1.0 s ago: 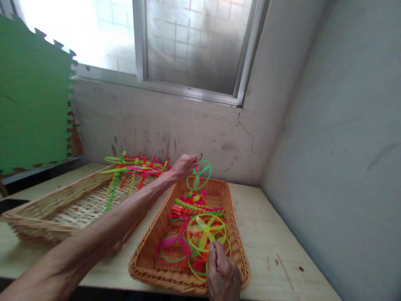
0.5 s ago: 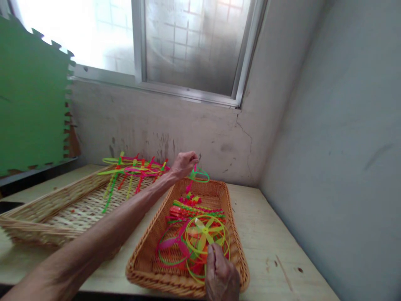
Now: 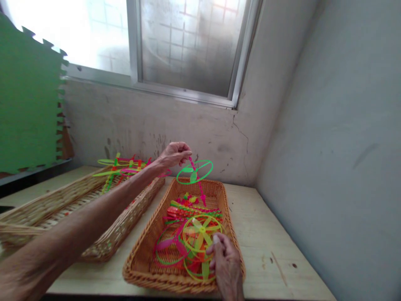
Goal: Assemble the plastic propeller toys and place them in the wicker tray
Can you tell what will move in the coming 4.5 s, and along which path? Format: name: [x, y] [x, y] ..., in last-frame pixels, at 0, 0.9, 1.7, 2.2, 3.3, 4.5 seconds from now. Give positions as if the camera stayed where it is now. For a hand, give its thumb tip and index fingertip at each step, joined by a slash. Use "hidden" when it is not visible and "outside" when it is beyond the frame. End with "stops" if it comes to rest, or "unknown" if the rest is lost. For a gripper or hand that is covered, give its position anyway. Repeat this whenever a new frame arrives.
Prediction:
green ring propeller: [195, 172] [194, 181] [198, 184] [219, 182] [216, 183] [211, 215]
pink twisted stick: [199, 181] [198, 197] [201, 200] [217, 191] [214, 178] [200, 186]
left hand: [194, 154]/[190, 155] [194, 161]/[194, 157] [203, 177]/[201, 178] [201, 164]/[203, 162] [195, 159]/[192, 161] [201, 178]/[200, 180]
right hand: [217, 237]/[210, 239] [203, 236]/[195, 246] [207, 243]/[197, 250] [209, 233]/[202, 234] [212, 213]/[209, 213] [213, 222]/[211, 231]

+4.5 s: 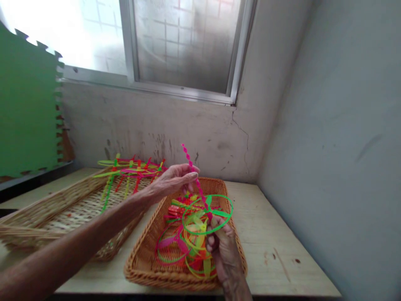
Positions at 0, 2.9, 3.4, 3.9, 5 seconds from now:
green ring propeller: [209, 212] hidden [91, 171] stops
pink twisted stick: [198, 184] hidden hidden [85, 191] [85, 191]

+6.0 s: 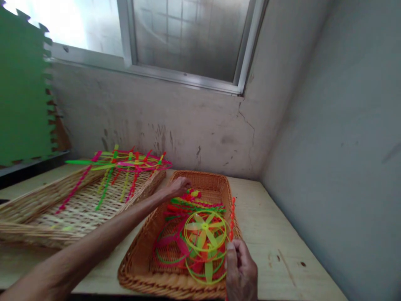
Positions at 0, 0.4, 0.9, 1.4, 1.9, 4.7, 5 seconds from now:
orange twisted stick: [232, 232] [233, 232] [232, 232] [232, 231] [231, 232] [202, 264] [197, 264]
left hand: [187, 188]/[187, 191] [189, 188]/[190, 190] [191, 188]/[190, 189] [192, 191]/[190, 190] [189, 186]/[189, 188] [202, 289]/[201, 294] [200, 241]/[200, 245]

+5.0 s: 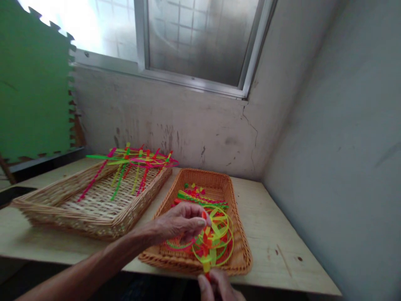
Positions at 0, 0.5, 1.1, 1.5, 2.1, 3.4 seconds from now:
orange twisted stick: [206, 242] [198, 255] [230, 241] [242, 239] stops
yellow ring propeller: [212, 222] [212, 222] [212, 222] [212, 222] [210, 219] [210, 202]
left hand: [209, 224]/[208, 229] [203, 217]/[196, 227] [201, 186]/[200, 190] [196, 203]/[196, 206] [184, 228]/[187, 231] [193, 200]/[190, 202]

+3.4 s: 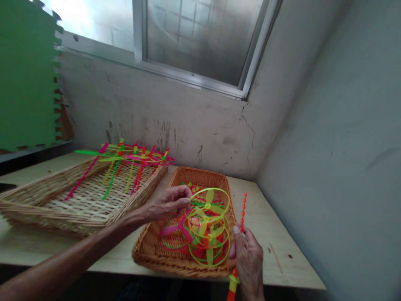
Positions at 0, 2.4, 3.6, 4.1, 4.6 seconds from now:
orange twisted stick: [240, 238] [211, 220] [194, 168] [194, 166] [192, 172]
yellow ring propeller: [209, 204] [209, 206] [195, 162] [196, 168] [193, 179]
small yellow plastic sleeve: [234, 283] [213, 240] [197, 183] [196, 188] [193, 189]
left hand: [191, 201]/[188, 203] [187, 183]/[197, 187] [195, 156]/[193, 159] [194, 151]/[193, 153] [193, 153]/[191, 155]
right hand: [234, 226]/[231, 231] [214, 252]/[212, 248] [214, 238]/[209, 232] stops

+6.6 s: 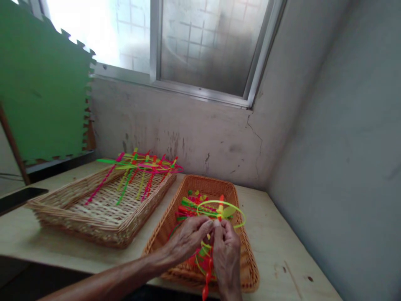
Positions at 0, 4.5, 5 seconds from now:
orange twisted stick: [212, 251] [122, 187] [122, 187]
yellow ring propeller: [221, 213] [129, 166] [129, 166]
small yellow plastic sleeve: [221, 208] [134, 157] [134, 157]
left hand: [214, 222]/[214, 236] [187, 208]/[184, 213] [188, 208]/[185, 213]

